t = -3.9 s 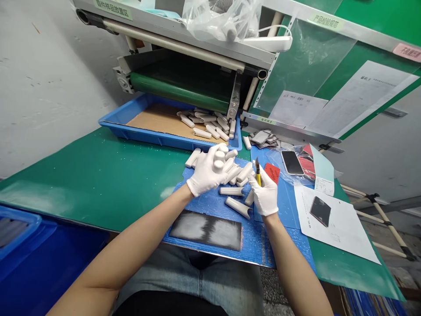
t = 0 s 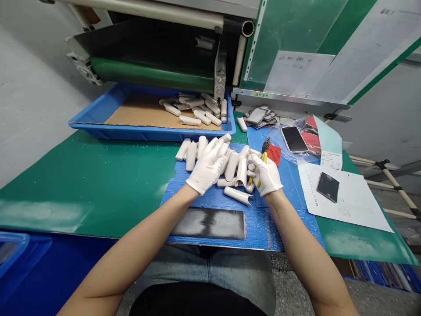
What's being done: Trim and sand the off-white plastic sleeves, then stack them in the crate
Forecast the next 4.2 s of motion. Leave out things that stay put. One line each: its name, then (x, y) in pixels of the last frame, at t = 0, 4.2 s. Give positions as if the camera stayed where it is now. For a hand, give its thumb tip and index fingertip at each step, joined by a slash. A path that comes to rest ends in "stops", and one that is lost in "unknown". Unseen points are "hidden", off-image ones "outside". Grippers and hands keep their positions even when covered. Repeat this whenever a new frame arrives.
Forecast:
yellow-handled cutters: (264, 155) (286, 144)
right hand: (250, 154)/(251, 153) (283, 141)/(273, 149)

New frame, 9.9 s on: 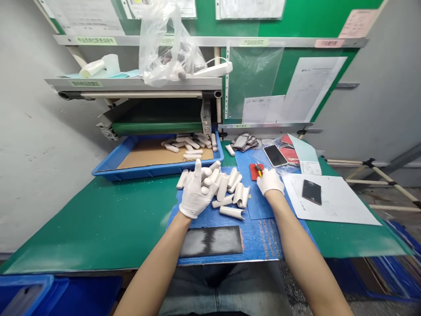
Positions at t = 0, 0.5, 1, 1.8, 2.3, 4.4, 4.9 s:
bunch of off-white plastic sleeves: (208, 179) (185, 201) (201, 240) (219, 251) (215, 265) (205, 299) (190, 229)
left hand: (215, 184)/(197, 161) (198, 202)/(161, 176) (218, 252)/(186, 244) (223, 271)/(220, 240) (210, 263)/(218, 242) (192, 283)/(183, 263) (199, 235)/(194, 227)
right hand: (259, 177)/(264, 173) (240, 195)/(239, 197) unknown

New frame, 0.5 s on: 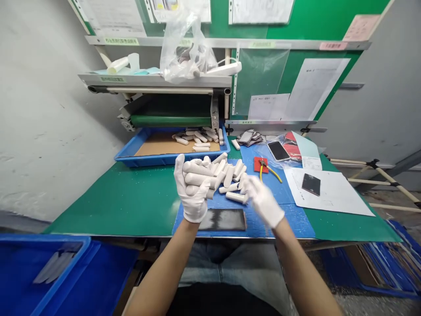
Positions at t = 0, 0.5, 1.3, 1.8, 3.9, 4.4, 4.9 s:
bunch of off-white plastic sleeves: (199, 179) (212, 210) (225, 224) (222, 234) (216, 250) (202, 206) hidden
off-white plastic sleeve: hidden hidden hidden hidden hidden (252, 231) (254, 240)
left hand: (210, 180)/(181, 158) (225, 222)/(201, 211) (229, 238)/(226, 217) (219, 231)/(224, 218) (206, 241)/(201, 221) (209, 211)/(205, 205) unknown

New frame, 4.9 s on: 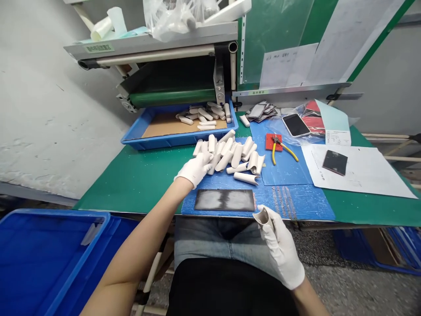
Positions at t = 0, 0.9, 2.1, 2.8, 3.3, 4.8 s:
off-white plastic sleeve: (264, 220) (236, 196) (233, 194) (235, 194) (241, 195) (254, 205)
off-white plastic sleeve: hidden (212, 196) (216, 195) (217, 194) (214, 196) (195, 204)
right hand: (262, 224)/(260, 208) (238, 200)/(242, 198) (235, 196)/(242, 193) (236, 198)/(242, 194) (236, 200)/(242, 196) (251, 208)/(255, 205)

